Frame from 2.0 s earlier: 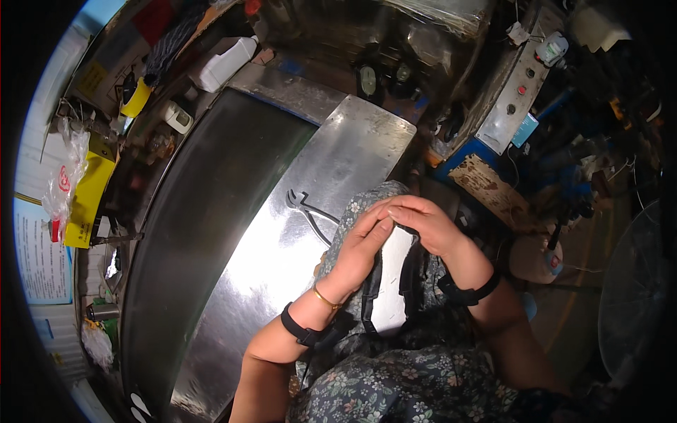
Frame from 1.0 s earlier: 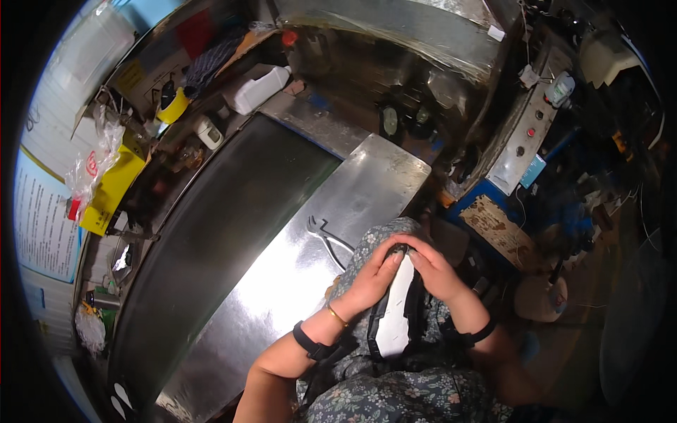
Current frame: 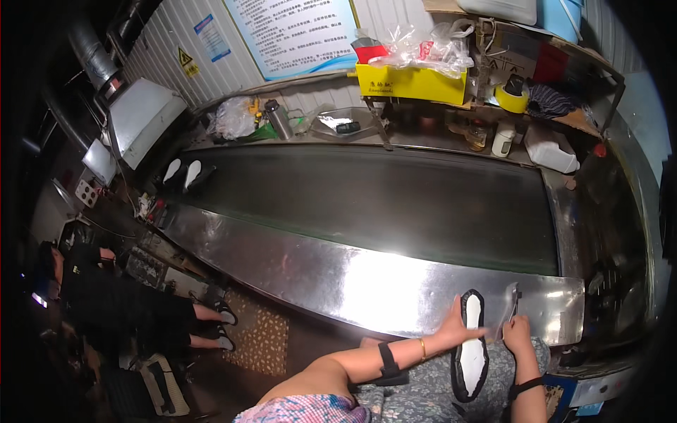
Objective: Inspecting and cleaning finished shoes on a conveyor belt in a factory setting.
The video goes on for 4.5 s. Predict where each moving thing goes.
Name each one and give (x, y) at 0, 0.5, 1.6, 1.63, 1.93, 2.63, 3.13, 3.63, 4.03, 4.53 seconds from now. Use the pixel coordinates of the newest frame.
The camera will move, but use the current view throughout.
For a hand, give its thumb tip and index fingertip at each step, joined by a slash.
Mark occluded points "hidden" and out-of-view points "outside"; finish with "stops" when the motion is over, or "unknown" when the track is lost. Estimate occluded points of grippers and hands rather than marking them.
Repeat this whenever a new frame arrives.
black shoe with white insole bottom: (471, 345) (469, 332) (460, 334) (460, 334) (466, 337) (466, 339) (466, 337) (529, 390) (555, 349) (589, 241)
metal lasting pliers: (514, 305) (501, 282) (583, 263) (588, 266) (554, 252) (490, 288) (495, 289) (488, 301) stops
left hand: (481, 328)/(456, 293) (475, 328)/(450, 291) (469, 325)/(444, 289) (467, 325)/(443, 289) (472, 326)/(448, 294) (471, 329)/(448, 292) (477, 325)/(452, 289) (492, 414)/(534, 394) (476, 311)/(486, 289) (473, 314)/(481, 296)
right hand: (502, 323)/(509, 321) (492, 302)/(487, 313) (567, 309)/(566, 295) (575, 310)/(577, 288) (544, 287)/(528, 286) (491, 299)/(493, 308) (499, 307)/(506, 311) (554, 384)/(540, 370) (581, 375)/(569, 355) (579, 257)/(593, 246)

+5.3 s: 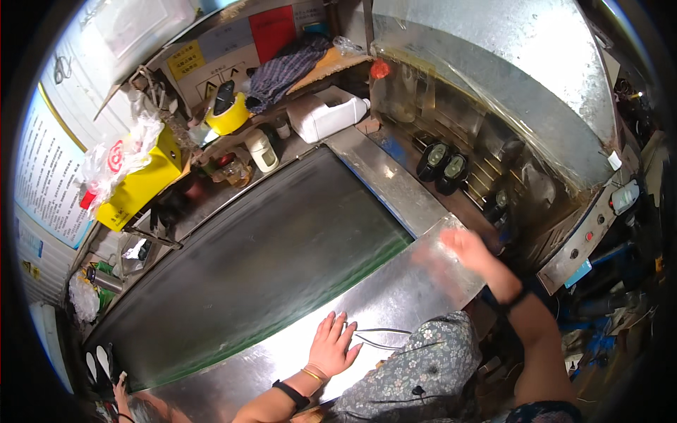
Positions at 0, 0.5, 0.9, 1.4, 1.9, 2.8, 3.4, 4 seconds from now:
metal lasting pliers: (362, 334) (362, 334) (362, 334) (362, 334) (362, 334) (362, 334) (362, 334) (365, 318)
left hand: (360, 346)/(355, 325) (367, 332)/(360, 310) (353, 344)/(339, 318) (340, 379)/(332, 354) (312, 390)/(312, 373) (295, 382)/(291, 383) (284, 391)/(295, 397) (359, 390)/(364, 399)
right hand: (444, 245)/(440, 235) (420, 358)/(420, 348) (429, 359)/(428, 346) (430, 360)/(429, 349) (427, 364)/(425, 358) (425, 364)/(422, 358) (407, 367)/(406, 359) (390, 331)/(394, 320)

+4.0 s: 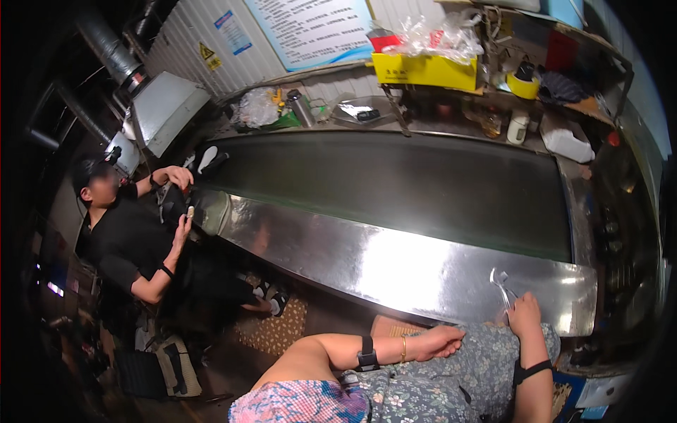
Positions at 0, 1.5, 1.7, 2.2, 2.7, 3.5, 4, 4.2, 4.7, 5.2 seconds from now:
metal lasting pliers: (504, 289) (506, 318) (484, 327) (482, 341) (481, 344) (481, 347) (481, 346) (480, 347) (477, 352) (468, 363)
left hand: (464, 332)/(459, 343) (447, 285)/(456, 280) (452, 294)/(461, 291) (457, 317)/(462, 310) (458, 321)/(465, 314) (457, 322)/(466, 315) (456, 325)/(465, 317) (455, 327)/(464, 320) (454, 323)/(460, 326) (449, 337)/(447, 341)
right hand: (508, 313)/(515, 308) (501, 342)/(504, 333) (489, 354)/(494, 338) (509, 359)/(505, 346) (508, 364)/(504, 352) (504, 367)/(501, 357) (503, 367)/(498, 354) (501, 370)/(496, 357) (498, 375)/(493, 365) (491, 382)/(486, 372)

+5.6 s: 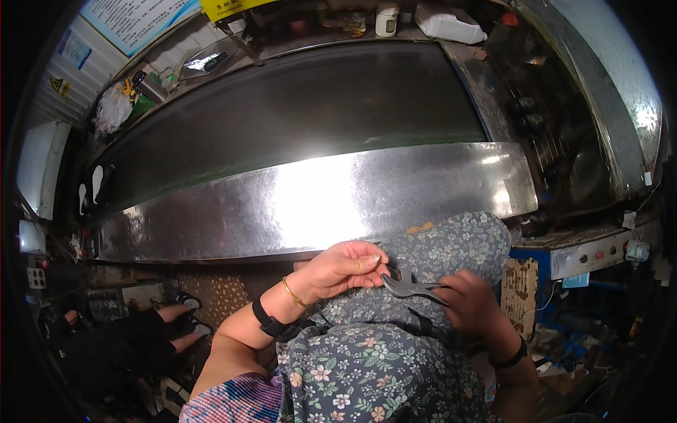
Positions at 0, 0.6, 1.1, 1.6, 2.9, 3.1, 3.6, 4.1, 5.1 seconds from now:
metal lasting pliers: (414, 289) (416, 290) (413, 303) (433, 296) (441, 293) (435, 299) (432, 297) (479, 267) (416, 187)
left hand: (372, 258)/(377, 264) (387, 268)/(386, 269) (384, 282)/(382, 287) (386, 264)/(388, 268) (401, 273)/(390, 272) (402, 275)/(390, 274) (397, 277)/(389, 276) (400, 279)/(392, 278) (410, 285)/(399, 285)
right hand: (448, 304)/(437, 292) (447, 309)/(438, 293) (435, 316)/(431, 307) (425, 328)/(417, 328) (437, 327)/(445, 300) (446, 327)/(453, 304) (464, 310)/(462, 294) (463, 299)/(464, 292) (434, 281)/(425, 275)

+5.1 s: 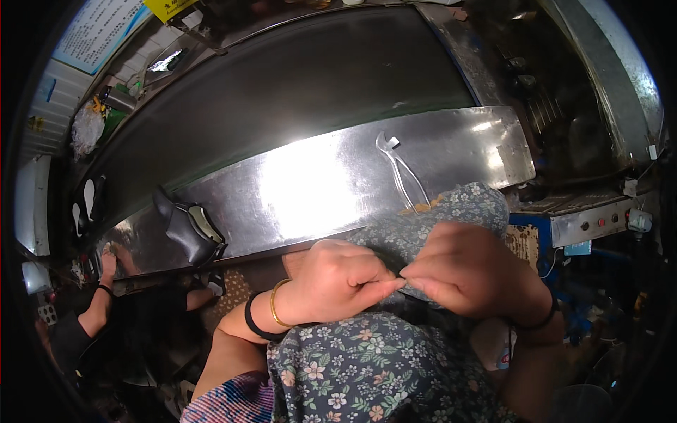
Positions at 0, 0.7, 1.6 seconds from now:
right hand: (423, 280)/(412, 275) (428, 308)/(431, 307) (409, 291)/(405, 280)

